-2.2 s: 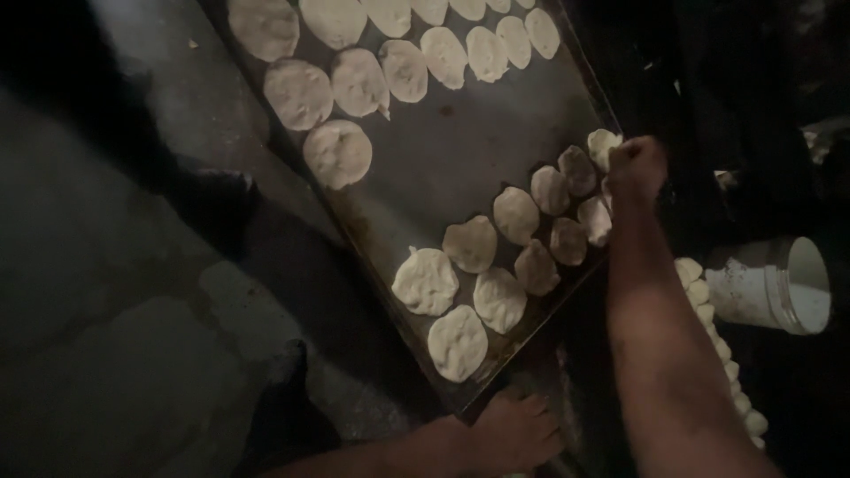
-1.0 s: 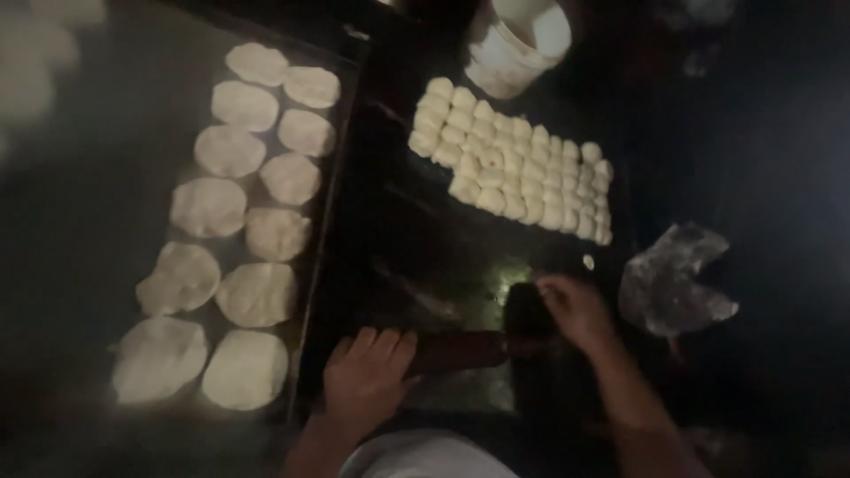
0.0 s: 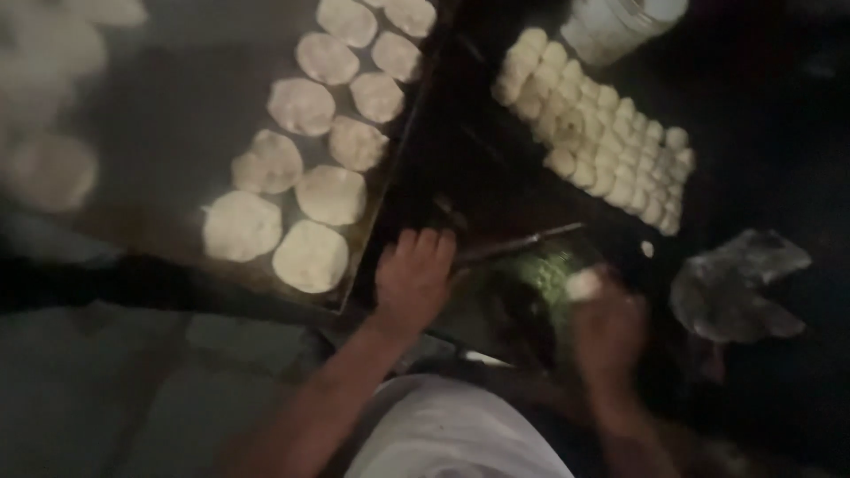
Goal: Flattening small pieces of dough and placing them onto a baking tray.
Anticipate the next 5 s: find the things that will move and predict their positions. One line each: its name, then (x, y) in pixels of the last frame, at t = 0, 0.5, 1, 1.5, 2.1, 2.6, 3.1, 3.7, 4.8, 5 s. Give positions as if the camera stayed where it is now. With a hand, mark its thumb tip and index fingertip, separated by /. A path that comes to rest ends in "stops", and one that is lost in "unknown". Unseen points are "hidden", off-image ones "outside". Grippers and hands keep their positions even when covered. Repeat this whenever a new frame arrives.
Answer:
dark wooden rolling pin: (478, 252) (502, 262) (537, 271) (509, 319) (510, 300) (483, 329) (447, 330) (464, 306) (502, 233) (513, 239)
small dough piece: (582, 284) (552, 316) (552, 314) (550, 296) (427, 189) (181, 158) (182, 140) (228, 125) stops
small dough piece: hidden (588, 172) (588, 172) (588, 172) hidden hidden hidden hidden (605, 262) (576, 293)
left hand: (462, 276)/(449, 235) (471, 288)/(463, 245) (520, 257)/(500, 243) (478, 331)/(509, 300) (472, 292)/(488, 264) (478, 316)/(493, 274) (471, 295)/(475, 291) (476, 313)/(495, 258) (484, 256)/(474, 213) (488, 261)/(481, 218)
right hand: (585, 299)/(589, 277) (529, 367)/(538, 318) (617, 264)/(614, 253) (551, 293)/(568, 290) (469, 165)/(471, 144) (237, 168)/(213, 135) (243, 198)/(203, 153) (206, 155)/(166, 112) (601, 274)/(609, 249) (577, 318)/(603, 275)

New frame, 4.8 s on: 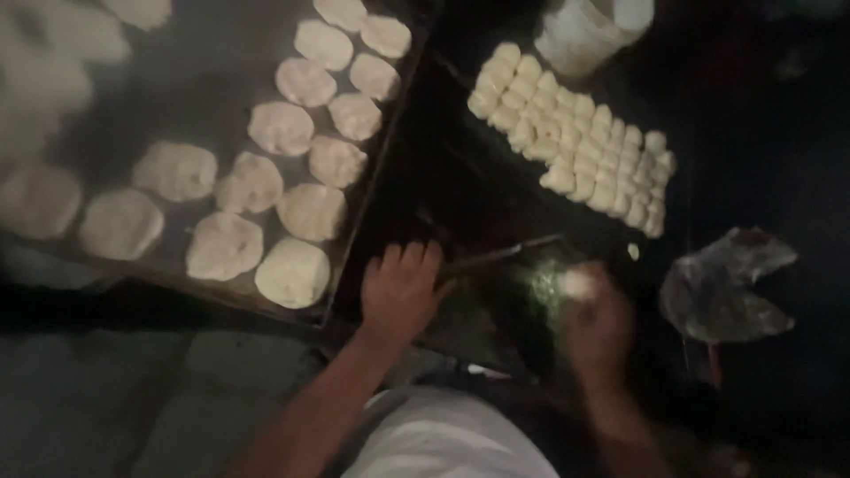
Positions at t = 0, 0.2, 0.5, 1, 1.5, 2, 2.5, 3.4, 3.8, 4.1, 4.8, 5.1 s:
dark wooden rolling pin: (465, 263) (475, 269) (487, 268) (505, 297) (468, 347) (460, 307) (477, 308) (492, 277) (484, 259) (494, 262) (498, 309) (493, 331)
small dough piece: (575, 284) (549, 316) (533, 328) (516, 329) (527, 311) (300, 189) (220, 102) (226, 118) stops
small dough piece: (558, 179) (558, 179) (558, 179) (558, 179) (558, 179) hidden hidden (595, 161) (563, 296) (556, 303) (529, 282) (539, 291)
left hand: (448, 287)/(433, 245) (453, 292)/(440, 251) (460, 298)/(449, 250) (498, 303)/(476, 272) (447, 355)/(471, 319) (438, 302)/(447, 283) (454, 318)/(464, 291) (458, 298)/(463, 261) (468, 280)/(454, 241) (476, 284)/(465, 240) (469, 327)/(477, 286) (462, 340)/(486, 303)
right hand: (573, 295)/(579, 271) (552, 341)/(574, 297) (520, 366)/(535, 320) (599, 298)/(599, 287) (534, 307)/(549, 299) (339, 143)/(335, 128) (241, 150)/(199, 106) (595, 161)/(607, 143) (564, 317)/(567, 265) (538, 352)/(539, 306) (598, 311)/(590, 296) (547, 286)/(550, 275)

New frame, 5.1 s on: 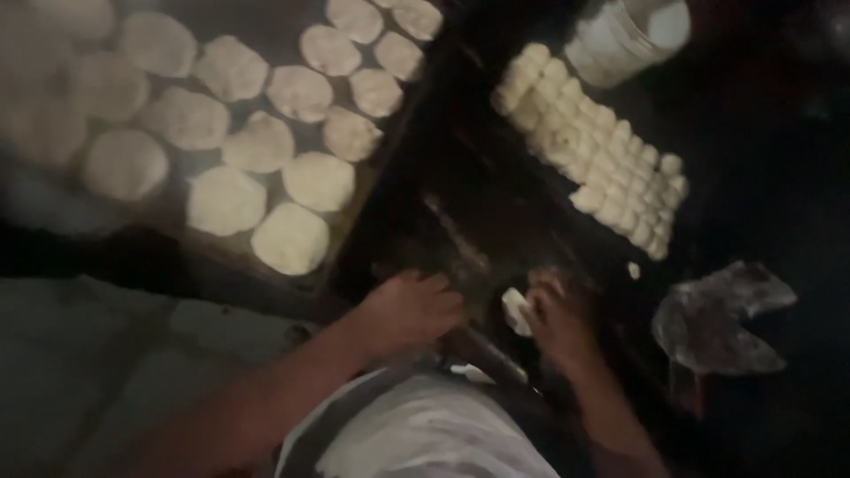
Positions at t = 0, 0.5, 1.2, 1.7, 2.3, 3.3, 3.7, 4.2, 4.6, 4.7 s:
dark wooden rolling pin: (465, 343) (466, 320) (460, 299) (481, 289) (504, 276) (516, 352) (497, 367) (493, 334) (477, 349) (477, 348)
small dough piece: (518, 311) (305, 91) (282, 31) stops
small dough piece: (586, 199) hidden hidden (599, 184) (560, 330) (560, 330) (558, 335) (455, 200) outside (346, 3)
left hand: (432, 345)/(463, 312) (439, 315)/(452, 294) (441, 301)/(452, 278) (455, 306)/(462, 287) (472, 290)/(467, 247) (496, 353)/(512, 315) (466, 363)/(494, 341) (461, 329)/(470, 315) (464, 341)/(474, 327) (467, 347)/(478, 329)
right hand: (527, 307)/(532, 296) (349, 77)/(356, 64) (318, 47)/(299, 28) (600, 199)/(603, 182) (575, 332)/(589, 297) (609, 384)/(608, 374) (562, 338)/(573, 336) (483, 193)/(485, 176) (355, 14)/(346, 9) (377, 15)/(369, 16)

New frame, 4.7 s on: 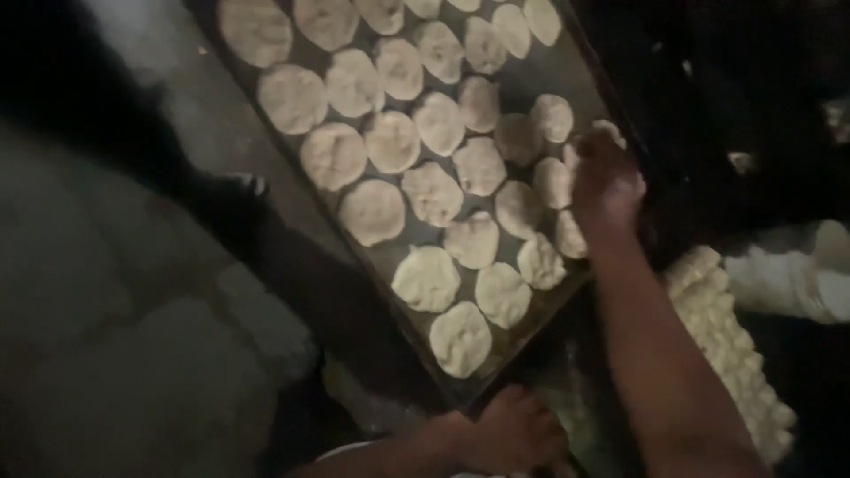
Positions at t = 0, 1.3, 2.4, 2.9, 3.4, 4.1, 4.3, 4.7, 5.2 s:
dark wooden rolling pin: (551, 458) (600, 425) outside (580, 452) (572, 456) (612, 477) (605, 442) (629, 445) outside
small dough piece: hidden outside outside (598, 270) (578, 125) stops
small dough piece: hidden (771, 463) (771, 463) hidden hidden outside outside outside outside
left hand: (540, 451)/(558, 439) (568, 428)/(581, 387) outside (551, 436)/(567, 426) (552, 449)/(564, 441) (565, 477)/(597, 444) (573, 461)/(597, 422) (585, 452)/(608, 415) outside/(623, 464)
right hand: (597, 149)/(589, 146) outside outside (636, 272)/(649, 244) (676, 142)/(664, 128) (750, 466)/(757, 451) outside outside outside

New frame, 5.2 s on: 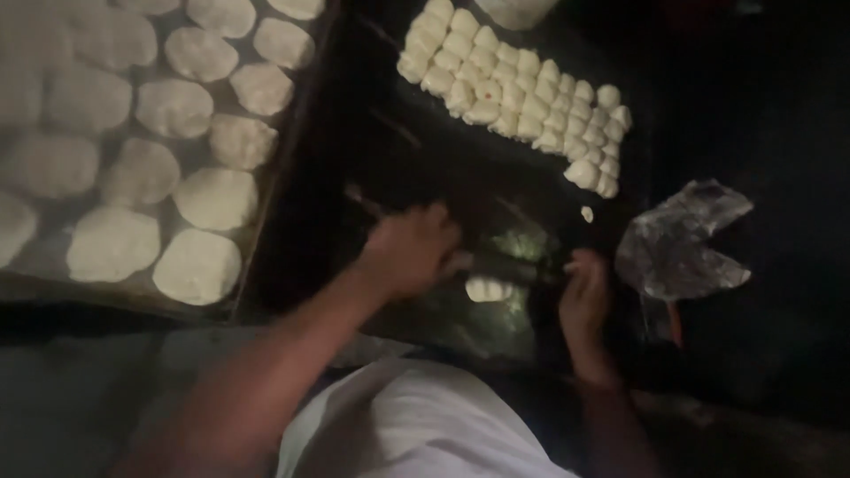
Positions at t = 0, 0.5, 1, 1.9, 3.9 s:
dark wooden rolling pin: (478, 260) (475, 284) (426, 301) (444, 245) hidden
large metal baking tray: (106, 126) (106, 126) (106, 126) (106, 126) (143, 80)
small dough piece: (487, 287) (487, 287) (502, 260) outside outside
left hand: (462, 261)/(453, 233) (444, 302)/(471, 268) (395, 292)/(411, 267) (441, 253)/(440, 247) (362, 348)/(353, 349)
right hand: (587, 261)/(585, 250) (560, 288)/(562, 273) (521, 248)/(524, 235) outside (380, 148)/(344, 134)

